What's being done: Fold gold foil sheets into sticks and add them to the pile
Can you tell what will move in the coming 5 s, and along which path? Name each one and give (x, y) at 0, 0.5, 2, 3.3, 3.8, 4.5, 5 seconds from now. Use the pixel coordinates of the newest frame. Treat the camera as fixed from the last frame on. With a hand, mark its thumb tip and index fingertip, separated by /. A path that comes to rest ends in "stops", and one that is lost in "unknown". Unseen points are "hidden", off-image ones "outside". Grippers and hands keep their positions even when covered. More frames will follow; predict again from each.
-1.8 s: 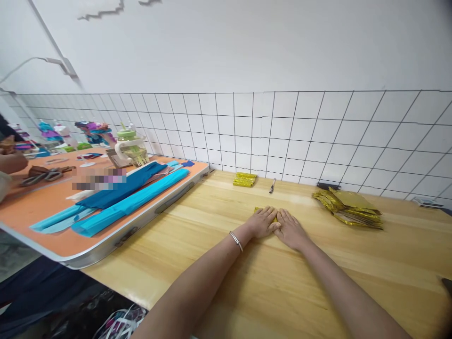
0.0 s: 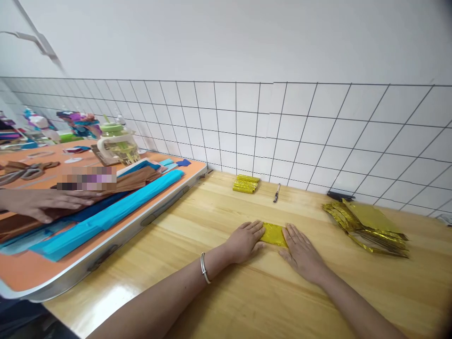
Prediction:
left hand: (265, 246)/(267, 231) (277, 237)/(283, 228) (276, 243)/(280, 227) (263, 238)/(268, 222) (270, 250)/(277, 236) (271, 243)/(268, 243) (263, 240)/(269, 240)

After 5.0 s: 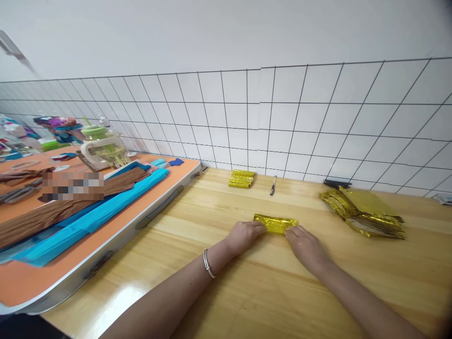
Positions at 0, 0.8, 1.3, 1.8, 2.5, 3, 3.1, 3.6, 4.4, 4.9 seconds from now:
left hand: (261, 233)/(267, 232) (259, 232)/(258, 233) (258, 228)/(259, 231) (259, 226)/(258, 230) (261, 227)/(257, 231) (257, 226)/(256, 225) (257, 225)/(257, 222) (262, 233)/(263, 236) (266, 236)/(268, 228) (265, 238)/(268, 220)
right hand: (293, 238)/(284, 236) (303, 239)/(296, 241) (299, 240)/(296, 242) (297, 233)/(296, 238) (296, 234)/(296, 235) (296, 235)/(295, 235) (296, 235)/(295, 235) (295, 238)/(291, 239) (288, 243)/(285, 240) (290, 240)/(290, 223)

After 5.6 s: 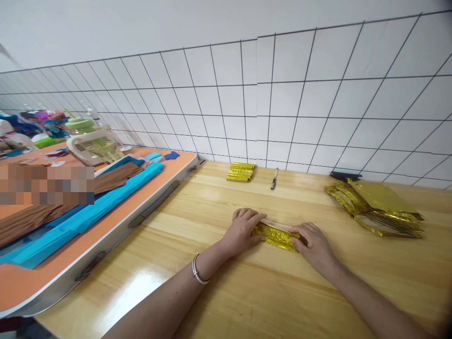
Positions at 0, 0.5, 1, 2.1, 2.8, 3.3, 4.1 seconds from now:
gold foil sheet: (277, 235) (282, 219) (280, 236) (285, 228) (286, 232) (284, 233) (284, 235)
left hand: (265, 238)/(267, 217) (263, 222)/(267, 223) (252, 240)/(260, 238) (267, 221)/(263, 209) (264, 219)/(264, 221) (261, 217)/(262, 225) (260, 215)/(259, 226)
right hand: (295, 238)/(290, 233) (311, 233)/(299, 232) (307, 253)/(301, 253) (308, 229)/(307, 219) (309, 229)/(307, 226) (308, 230)/(307, 228) (309, 232)/(308, 225)

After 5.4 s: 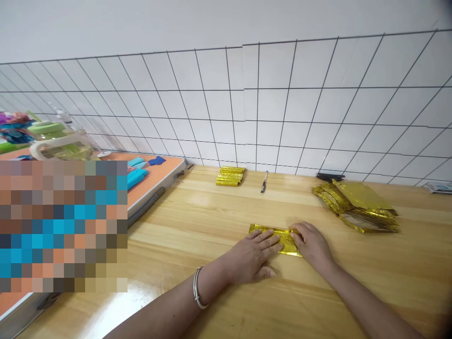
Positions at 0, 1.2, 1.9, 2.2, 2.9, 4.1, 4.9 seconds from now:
gold foil sheet: (278, 240) (274, 237) (271, 228) (270, 228) (270, 227) (275, 229) (275, 228)
left hand: (277, 275)/(284, 247) (277, 280)/(286, 253) (265, 269)/(275, 241) unknown
right hand: (295, 234)/(290, 230) (271, 265)/(267, 236) (273, 255)/(271, 227) unknown

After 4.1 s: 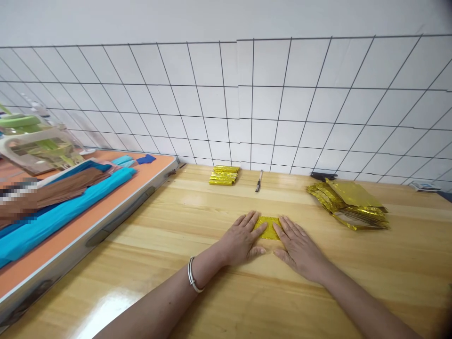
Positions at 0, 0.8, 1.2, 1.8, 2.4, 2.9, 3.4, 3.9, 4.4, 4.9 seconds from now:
left hand: (265, 253)/(268, 225) (265, 255)/(268, 226) (261, 249)/(267, 226) (255, 231)/(260, 223) (253, 234)/(260, 221) (251, 233)/(254, 211) (245, 232)/(250, 211) (245, 232)/(247, 216) stops

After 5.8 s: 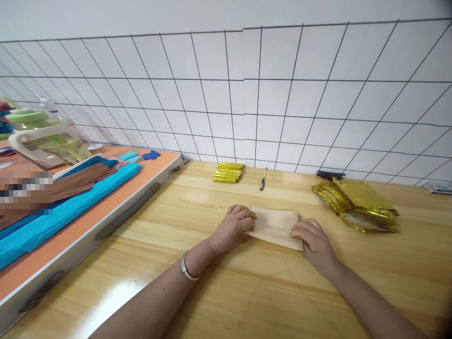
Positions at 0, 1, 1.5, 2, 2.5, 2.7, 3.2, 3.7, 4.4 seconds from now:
gold foil sheet: (275, 227) (272, 240) (270, 239) (270, 239) (270, 239) (268, 241) (266, 247) (266, 248) (270, 251)
left hand: (250, 231)/(253, 231) (246, 247)/(249, 245) (248, 240)/(244, 243) (248, 240)/(245, 239) (258, 268)/(267, 251) (264, 278)/(268, 254) (264, 284)/(269, 262) (275, 300)/(268, 266) (279, 296)/(277, 265)
right hand: (302, 238)/(291, 238) (295, 261)/(294, 267) (291, 252)/(296, 262) (291, 251)/(298, 257) (291, 252)/(298, 257) (290, 252)/(297, 257) (292, 253)/(293, 252) (294, 253)/(293, 252) (296, 248)/(293, 249)

